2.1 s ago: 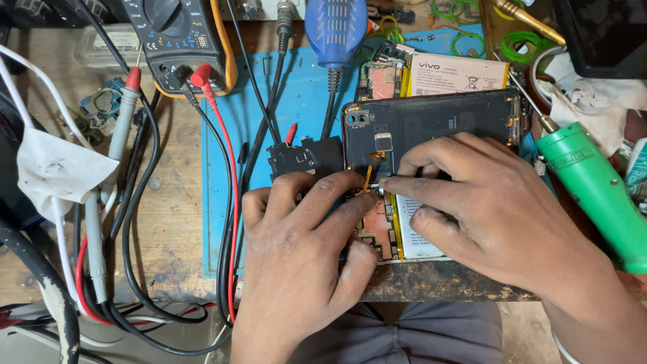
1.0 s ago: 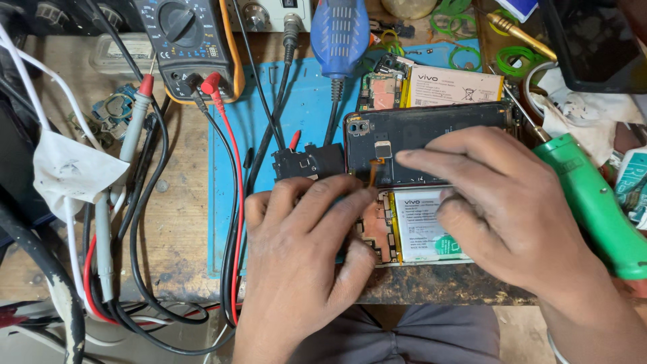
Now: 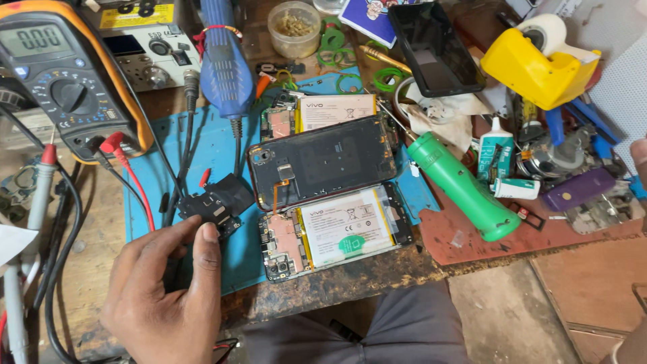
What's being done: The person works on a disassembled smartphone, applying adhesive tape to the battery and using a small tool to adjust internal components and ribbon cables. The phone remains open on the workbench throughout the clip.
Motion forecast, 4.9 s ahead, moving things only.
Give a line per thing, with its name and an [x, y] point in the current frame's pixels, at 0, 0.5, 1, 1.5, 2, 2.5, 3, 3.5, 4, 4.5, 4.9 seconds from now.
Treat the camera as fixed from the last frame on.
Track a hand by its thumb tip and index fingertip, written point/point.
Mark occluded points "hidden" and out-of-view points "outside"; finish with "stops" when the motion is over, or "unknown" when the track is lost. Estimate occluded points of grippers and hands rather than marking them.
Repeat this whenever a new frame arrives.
gold precision screwdriver: [385, 59] [385, 59] [385, 59] [385, 59] [385, 59] [385, 59] [385, 59] [385, 59] [385, 59] [410, 23] outside
green soldering iron: [460, 185] [460, 185] [460, 185] [457, 181] [464, 169] [458, 182] [450, 182] [426, 156] [491, 207] stops
yellow tape dispenser: [536, 66] [536, 66] [536, 66] [536, 66] [536, 66] [536, 66] [536, 66] [536, 66] [536, 66] [536, 66] [532, 82]
left hand: [209, 232]/[189, 221] [210, 228]/[194, 222] [211, 232]/[198, 228] [196, 247]/[185, 245] [196, 247]/[189, 246] [198, 246]/[189, 248] [197, 250]/[186, 250] [197, 252]/[188, 252] [206, 251]/[196, 251] [199, 246]/[190, 250] [175, 249]/[167, 246]

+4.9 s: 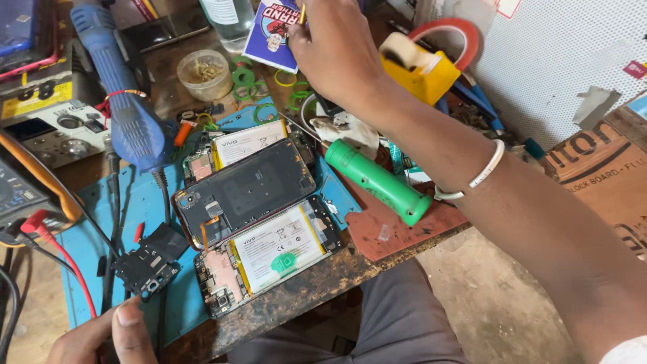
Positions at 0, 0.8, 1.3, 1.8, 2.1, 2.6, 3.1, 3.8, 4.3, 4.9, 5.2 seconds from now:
gold precision screwdriver: [302, 15] [274, 32] [235, 150] [235, 158] [231, 155] [230, 154] [227, 203] [216, 250] [213, 258] [211, 263] [172, 273]
left hand: [129, 307]/[126, 307] [209, 305]/[172, 274] [181, 300]/[157, 274] [182, 301]/[160, 276] [185, 299]/[161, 275] [185, 298]/[163, 276] [212, 300]/[176, 277] [225, 308]/[203, 297] [223, 306]/[200, 299] [225, 305]/[205, 296] [223, 303]/[208, 295]
right hand: [293, 19]/[301, 5] [257, 58]/[247, 55] [240, 164]/[247, 159] [242, 172]/[250, 169] [240, 165]/[243, 150] [240, 163]/[248, 151] [261, 188]/[263, 176] [267, 221]/[261, 210] [270, 232]/[270, 208] [259, 250]/[281, 193] [244, 262]/[273, 170]

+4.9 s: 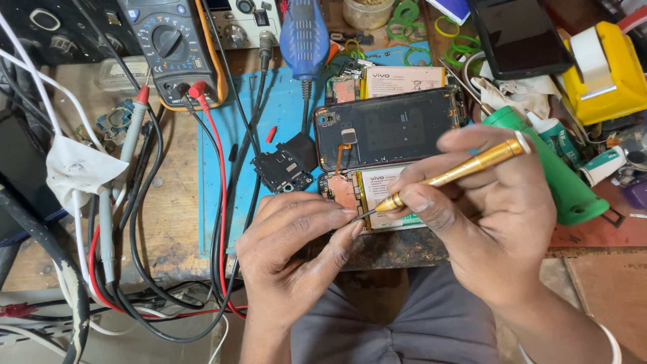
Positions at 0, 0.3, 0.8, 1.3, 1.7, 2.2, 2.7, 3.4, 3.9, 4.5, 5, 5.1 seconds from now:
gold precision screwdriver: [449, 176] [433, 167] [425, 168] [393, 126] [382, 124] [382, 126] [388, 124] [382, 126] [364, 126] [357, 132] [368, 135] [364, 137]
left hand: [357, 229]/[346, 213] [353, 227]/[345, 213] [357, 231]/[344, 202] [328, 198]/[323, 178] [341, 202]/[342, 167] [342, 195]/[344, 171] [304, 182]/[319, 155] [328, 183]/[321, 162] [332, 196]/[342, 179] [334, 197]/[337, 180] [318, 189]/[323, 169] [319, 188]/[323, 170]
right hand: [420, 190]/[471, 140] [399, 196]/[501, 108] [395, 201]/[493, 102] [378, 160]/[426, 70] [368, 161]/[405, 78] [369, 159]/[403, 75] [373, 159]/[414, 75] [369, 163]/[404, 83] [353, 157]/[365, 75] [353, 160]/[361, 84] [356, 168]/[374, 92] [356, 171]/[367, 89]

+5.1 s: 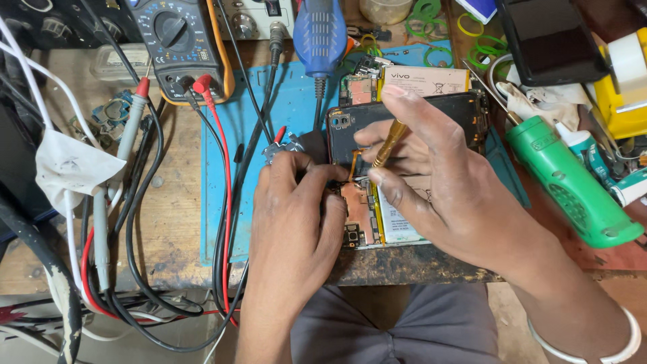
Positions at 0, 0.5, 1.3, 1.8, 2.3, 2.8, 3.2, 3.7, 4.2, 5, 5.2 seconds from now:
gold precision screwdriver: [390, 144] [381, 135] [452, 203] [432, 180] [417, 133] [405, 130] [400, 134] [399, 139] [482, 111] outside outside
left hand: [333, 195]/[337, 174] [328, 193]/[330, 168] [350, 195]/[341, 177] [342, 191]/[339, 159] [347, 200]/[350, 173] [348, 203]/[353, 174] [389, 239]/[356, 172] [383, 227]/[360, 171] [362, 207]/[334, 150] [253, 235]/[263, 222] [285, 198]/[254, 165]
right hand: [376, 179]/[401, 91] [379, 163]/[392, 91] [439, 193]/[412, 195] [405, 190]/[416, 161] [396, 161]/[402, 111] [398, 166]/[432, 79] [393, 169]/[421, 83] [395, 173]/[418, 82] [437, 148]/[442, 125] [462, 20]/[475, 8] [451, 22]/[463, 8]

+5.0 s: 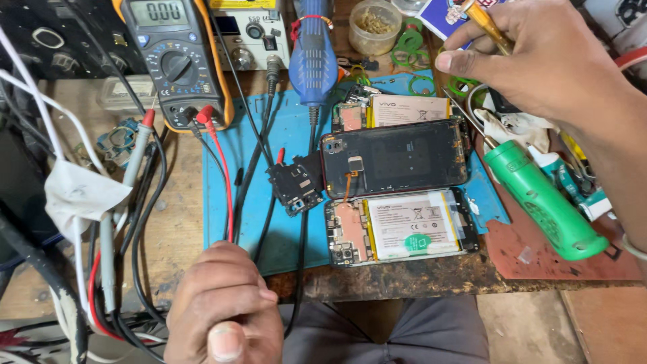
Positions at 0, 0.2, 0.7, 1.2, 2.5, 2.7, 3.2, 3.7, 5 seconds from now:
black plastic motherboard cover: [297, 182] [297, 182] [284, 176] [353, 223] [363, 233] [357, 234] [353, 233] [354, 221] [361, 222]
gold precision screwdriver: [489, 27] [473, 26] [480, 80] [417, 163] [393, 192] [385, 201] [361, 218] [375, 274] [415, 184]
left hand: [254, 278]/[263, 262] [283, 233]/[254, 201] [301, 214]/[253, 135] [350, 276]/[319, 166] [335, 277]/[313, 274] [336, 277]/[318, 265] [343, 267]/[337, 246] [349, 268]/[345, 235] [346, 285]/[355, 229]
right hand: [447, 66]/[459, 53] [437, 67]/[447, 53] [423, 111]/[429, 92] [375, 199]/[362, 173] [367, 225]/[361, 199] [363, 230]/[355, 200] [364, 243]/[362, 210] [389, 263]/[373, 235] [416, 217]/[391, 179]

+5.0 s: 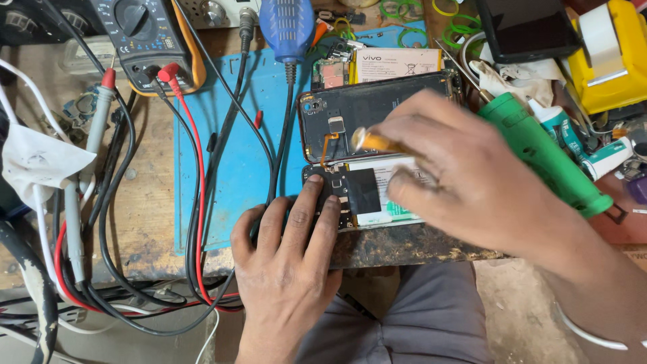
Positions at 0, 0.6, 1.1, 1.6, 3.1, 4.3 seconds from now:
gold precision screwdriver: [389, 147] [416, 60] [396, 102] [403, 105] [336, 153] [346, 140]
right hand: [391, 182]/[363, 142] [403, 75]/[413, 50] [383, 108]/[399, 92] [384, 117]/[412, 81] [333, 166]/[342, 104] [337, 172]/[347, 100]

